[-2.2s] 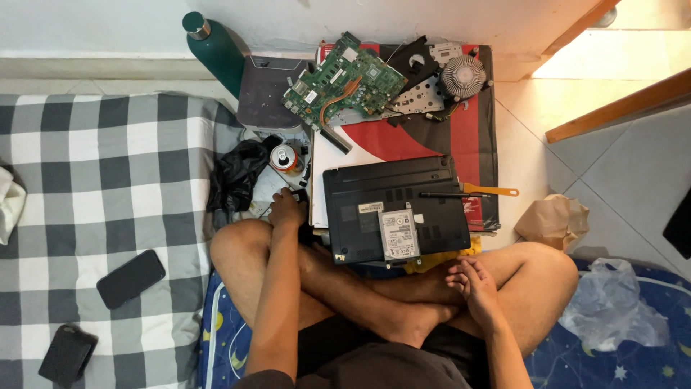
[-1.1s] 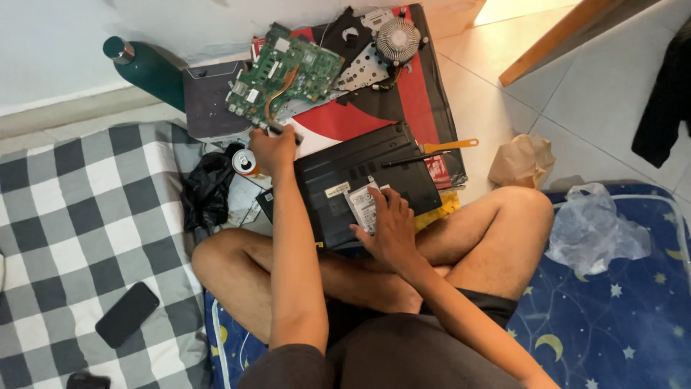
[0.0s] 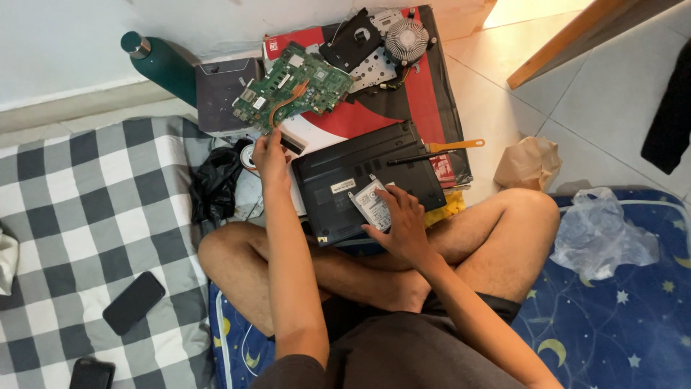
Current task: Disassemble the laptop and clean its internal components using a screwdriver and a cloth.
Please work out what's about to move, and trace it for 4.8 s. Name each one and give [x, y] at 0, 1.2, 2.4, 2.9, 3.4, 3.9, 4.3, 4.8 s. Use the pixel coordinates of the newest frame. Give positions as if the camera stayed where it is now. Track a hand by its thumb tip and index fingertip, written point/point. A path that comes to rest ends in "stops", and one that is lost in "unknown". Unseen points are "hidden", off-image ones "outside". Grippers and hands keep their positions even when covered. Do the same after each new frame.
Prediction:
green laptop motherboard: [294, 90] [334, 211] [358, 194] stops
silver laptop hard drive: [373, 205] [421, 126] [441, 117] stops
yellow cloth: [446, 209] [446, 209] [440, 211] [401, 251] [394, 262] [405, 270] [374, 224] [383, 233]
left hand: [277, 131]/[277, 138] [295, 262]/[292, 244] [333, 258]/[334, 256] [408, 283]/[409, 246] [389, 255]/[390, 263] [402, 258]/[405, 266] [353, 230]/[344, 209] [350, 227]/[344, 208]
right hand: [364, 228]/[376, 192] [415, 143]/[428, 113] [406, 231]/[412, 226] [417, 270]/[425, 272] [427, 226]/[427, 239] [429, 224]/[422, 235] [378, 217]/[363, 205] [384, 208]/[361, 210]

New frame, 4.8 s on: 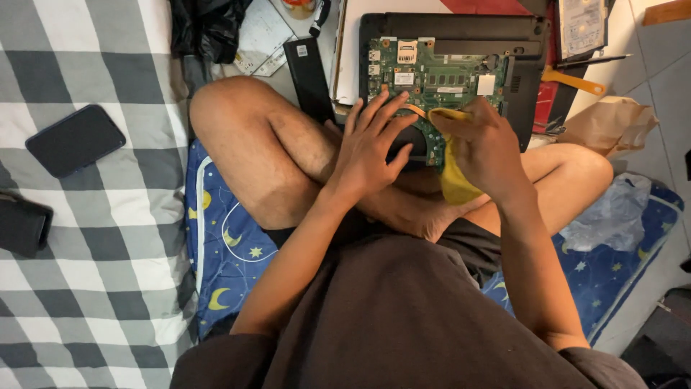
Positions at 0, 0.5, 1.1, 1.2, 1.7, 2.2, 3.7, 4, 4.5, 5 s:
yellow cloth: [456, 168] [452, 165] [480, 176] [482, 181] [474, 193] [474, 193] [473, 214] [467, 212] [444, 200] [423, 199]
black screwdriver: [592, 61] [592, 61] [592, 61] [592, 61] [592, 61] [592, 61] [551, 73] [622, 93] [630, 155] [563, 121]
left hand: [413, 144]/[417, 117] [412, 144]/[417, 117] [411, 144]/[419, 116] [411, 142]/[419, 118] [414, 145]/[420, 121] [441, 182]/[448, 161] [458, 237]/[461, 227] [434, 220]/[445, 199] [410, 208]/[422, 191] [396, 201]/[412, 194]
right hand: [463, 135]/[432, 125] [445, 128]/[420, 119] [518, 150]/[499, 129] [522, 159]/[513, 145] [535, 173]/[523, 166] [602, 79]/[610, 51] [541, 95]/[535, 98] [604, 112]/[600, 119] [638, 160]/[633, 155] [584, 121]/[566, 112]

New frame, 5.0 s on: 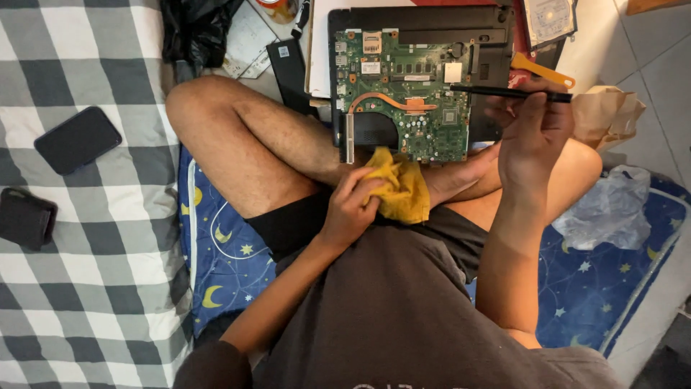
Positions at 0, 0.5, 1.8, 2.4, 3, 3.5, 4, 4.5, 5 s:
black screwdriver: [512, 93] [508, 111] [549, 74] stops
orange-handled brush: [541, 71] [541, 71] [544, 72] [572, 58] [430, 84] [442, 80] [449, 87] [447, 94] [440, 90]
left hand: [370, 190]/[384, 182] [403, 177]/[400, 153] [352, 152]/[339, 172] [349, 145]/[326, 168] [408, 106]/[409, 65] [408, 106]/[403, 58] [409, 106]/[402, 61] stops
right hand: [540, 96]/[525, 89] [533, 101]/[518, 104] [567, 79]/[568, 75] [591, 62]/[593, 68] [445, 84]/[441, 80] [440, 78]/[428, 79] [450, 81]/[441, 90] [444, 89]/[433, 93] [440, 85]/[432, 93]

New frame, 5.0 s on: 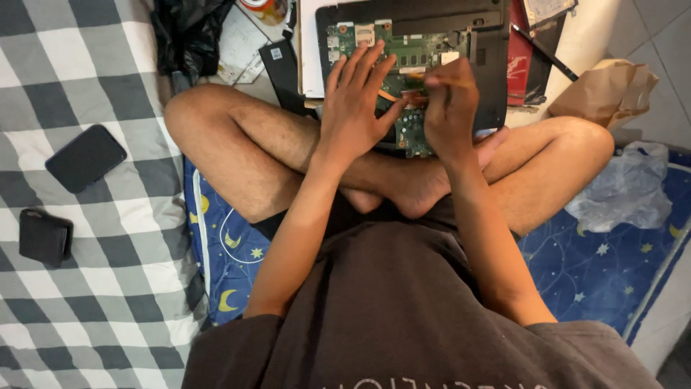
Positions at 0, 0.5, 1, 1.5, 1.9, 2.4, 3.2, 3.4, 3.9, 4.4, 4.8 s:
orange-handled brush: [435, 78] [442, 77] [433, 85] [430, 89] [442, 83] [434, 90] [440, 84] [431, 92] stops
right hand: [434, 73]/[427, 82] [442, 69]/[427, 80] [424, 81]/[420, 86] [419, 87]/[411, 92] [428, 79]/[418, 84] [425, 82]/[416, 92] [431, 79]/[420, 83] [424, 88]/[411, 96] [424, 87]/[412, 91] [423, 83]/[415, 95] [418, 86]/[410, 95]

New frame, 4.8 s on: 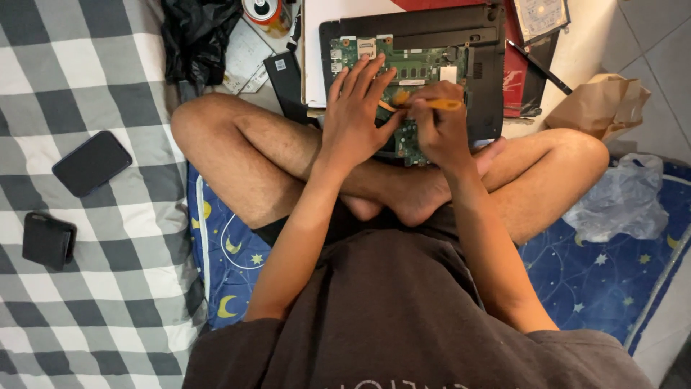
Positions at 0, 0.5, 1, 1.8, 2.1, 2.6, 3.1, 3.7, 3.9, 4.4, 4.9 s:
orange-handled brush: [430, 103] [426, 105] [427, 103] [438, 96] [448, 88] [446, 89] [426, 84] [433, 64] [413, 88] [390, 62] [397, 49]
left hand: [404, 109]/[395, 70] [405, 109]/[395, 70] [406, 110]/[395, 68] [405, 109]/[394, 67] [404, 107]/[394, 67] [408, 110]/[396, 69] [406, 116]/[396, 68] [384, 102]/[366, 49] [385, 103]/[365, 49] [377, 98]/[355, 47] [379, 98]/[348, 44]
right hand: [417, 97]/[410, 106] [417, 100]/[410, 113] [417, 99]/[411, 111] [432, 88]/[423, 102] [443, 81]/[426, 97] [443, 81]/[427, 96] [422, 84]/[406, 97] [426, 63]/[411, 75] [398, 87]/[392, 101] [373, 62]/[378, 91] [384, 47]/[379, 67]

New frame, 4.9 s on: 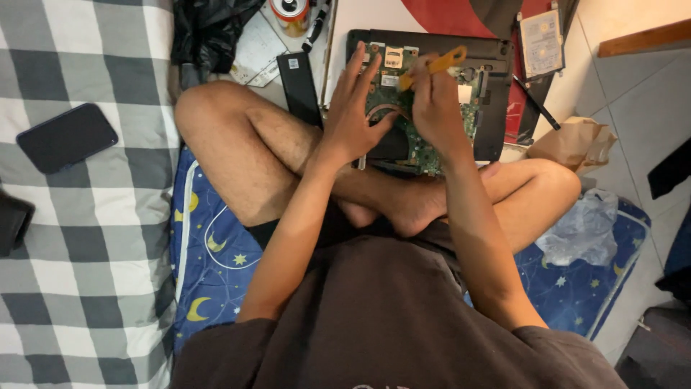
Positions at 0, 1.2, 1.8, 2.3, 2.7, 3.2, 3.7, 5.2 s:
orange-handled brush: [433, 66] [411, 49] [411, 63] [405, 82] [429, 76] [467, 73] [448, 77] [437, 55]
left hand: [399, 110]/[381, 55] [400, 110]/[365, 49] [397, 107]/[376, 49] [399, 106]/[379, 56] stops
right hand: [422, 62]/[411, 80] [388, 44]/[376, 61] [395, 61]/[382, 74] [382, 78]/[375, 95] [412, 74]/[402, 78] [451, 65]/[438, 68] [430, 72]/[412, 61] [421, 44]/[405, 49]

